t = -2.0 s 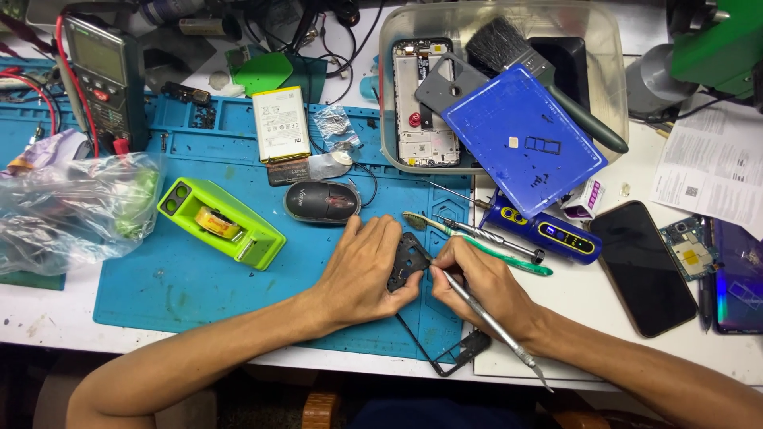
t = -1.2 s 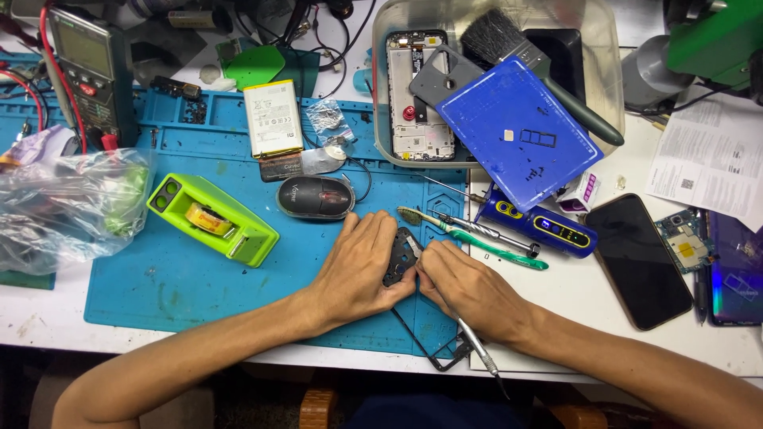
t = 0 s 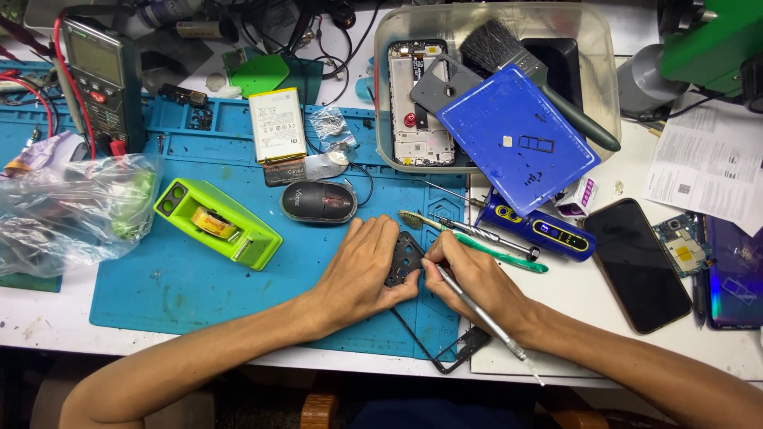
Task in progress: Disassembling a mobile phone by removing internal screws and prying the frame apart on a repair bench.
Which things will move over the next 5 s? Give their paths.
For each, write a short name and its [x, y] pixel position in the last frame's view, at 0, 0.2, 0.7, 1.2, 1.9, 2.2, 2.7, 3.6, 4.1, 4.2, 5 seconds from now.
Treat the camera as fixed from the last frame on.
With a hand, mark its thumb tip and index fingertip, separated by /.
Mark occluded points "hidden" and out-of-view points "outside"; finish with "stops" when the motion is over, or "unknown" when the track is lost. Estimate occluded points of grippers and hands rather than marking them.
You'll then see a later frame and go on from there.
silver double-ended precision knife: [479, 311] [475, 317] [496, 306] [484, 316] [482, 313] [478, 315] [470, 311] [482, 316] stops
right hand: [427, 265]/[433, 265] [426, 266]/[430, 271] [430, 264]/[433, 258] [432, 276]/[438, 275] [432, 269]/[440, 274] [429, 270]/[436, 276] [428, 264]/[433, 271] [430, 271]/[437, 279] stops

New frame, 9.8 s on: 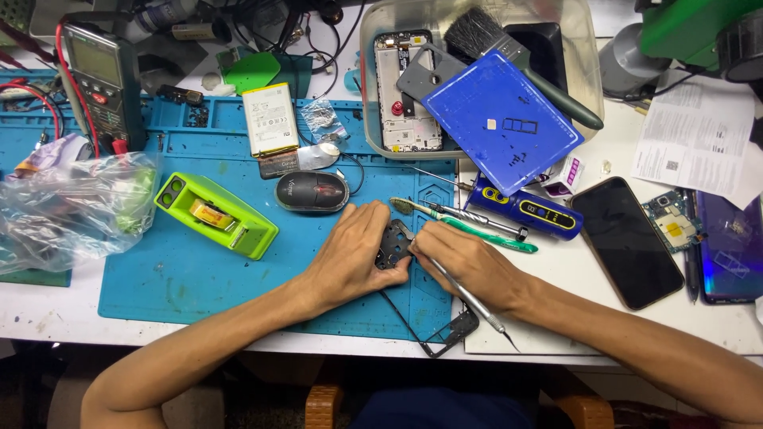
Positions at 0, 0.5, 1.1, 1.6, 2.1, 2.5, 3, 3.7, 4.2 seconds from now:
silver double-ended precision knife: [463, 292] [470, 293] [462, 293] [468, 293] [490, 272] [541, 315] [470, 347] [444, 323] [435, 323]
left hand: [409, 260]/[389, 235] [408, 261]/[390, 236] [409, 262]/[389, 236] [409, 262]/[390, 239] [406, 264]/[394, 234] [408, 265]/[404, 229] [413, 266]/[398, 230] stops
right hand: [418, 250]/[419, 257] [419, 255]/[427, 261] [414, 252]/[424, 262] [416, 256]/[425, 263] [427, 240]/[434, 235] [485, 297]/[467, 291] [429, 404]/[461, 353] [404, 352]/[428, 330] [398, 365]/[421, 331]

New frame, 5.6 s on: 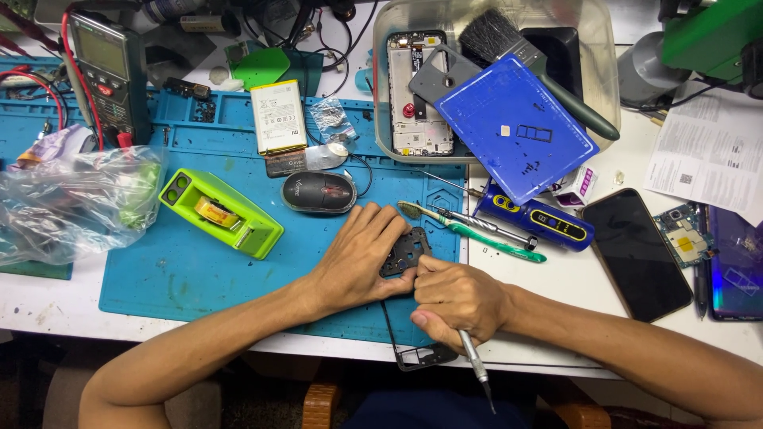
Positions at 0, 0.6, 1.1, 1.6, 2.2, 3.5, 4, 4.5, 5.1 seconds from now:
silver double-ended precision knife: [459, 325] [442, 326] [436, 322] [439, 327] [448, 328] [445, 322] [446, 322] [448, 330] [452, 323]
left hand: [416, 268]/[404, 237] [414, 255]/[405, 241] [422, 252]/[404, 242] [427, 259]/[405, 240] [425, 255]/[402, 240] [417, 254]/[408, 237] [422, 256]/[409, 233] stops
right hand: [415, 314]/[447, 322] [404, 310]/[436, 320] [400, 318]/[435, 322] [411, 330]/[450, 321] [411, 317]/[440, 322] [411, 318]/[445, 320] [418, 325]/[451, 321] [415, 325]/[442, 326] [415, 316]/[447, 320]

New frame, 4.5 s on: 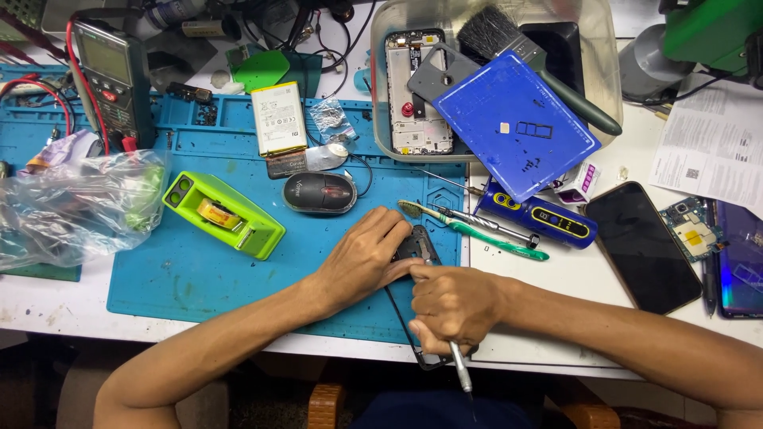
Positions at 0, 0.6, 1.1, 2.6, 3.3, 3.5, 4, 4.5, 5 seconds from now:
black phone mid-frame: [426, 296] [426, 296] [427, 296] [434, 297] [440, 294] [437, 293] [381, 282] stops
silver double-ended precision knife: [449, 329] [453, 322] [444, 322] [448, 325] [447, 307] [452, 313] [496, 302] [497, 300] [485, 301]
left hand: [427, 261]/[406, 238] [425, 256]/[405, 241] [422, 256]/[407, 239] [428, 256]/[400, 244] [420, 265]/[404, 243] [421, 267]/[403, 240] [407, 263]/[415, 224] [420, 260]/[393, 212] [415, 255]/[393, 214]
right hand: [416, 325]/[444, 325] [415, 316]/[448, 319] [415, 323]/[451, 320] [410, 307]/[440, 316] [409, 299]/[440, 300] [419, 315]/[442, 311] [455, 279]/[453, 276] [454, 268]/[445, 256] [447, 267]/[446, 265]

